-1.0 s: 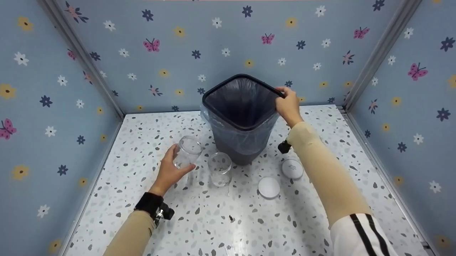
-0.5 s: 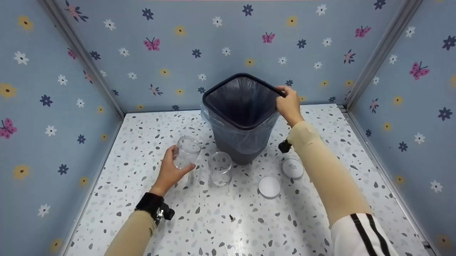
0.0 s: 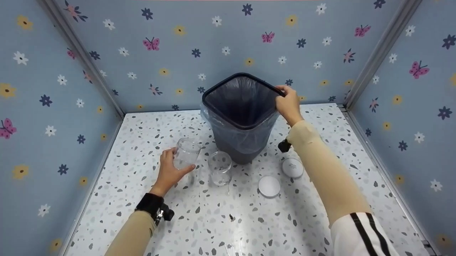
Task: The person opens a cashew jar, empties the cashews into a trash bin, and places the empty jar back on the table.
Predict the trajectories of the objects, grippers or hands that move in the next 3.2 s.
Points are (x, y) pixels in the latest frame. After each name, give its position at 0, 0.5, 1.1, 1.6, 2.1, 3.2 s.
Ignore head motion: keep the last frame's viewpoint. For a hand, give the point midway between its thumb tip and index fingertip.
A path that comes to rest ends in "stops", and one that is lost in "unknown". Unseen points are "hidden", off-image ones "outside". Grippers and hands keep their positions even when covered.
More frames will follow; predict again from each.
clear plastic jar: (187, 154) (188, 156) (190, 159) (189, 161) (188, 163) (187, 165)
left hand: (182, 154) (183, 156) (186, 159) (185, 161) (185, 162) (178, 165)

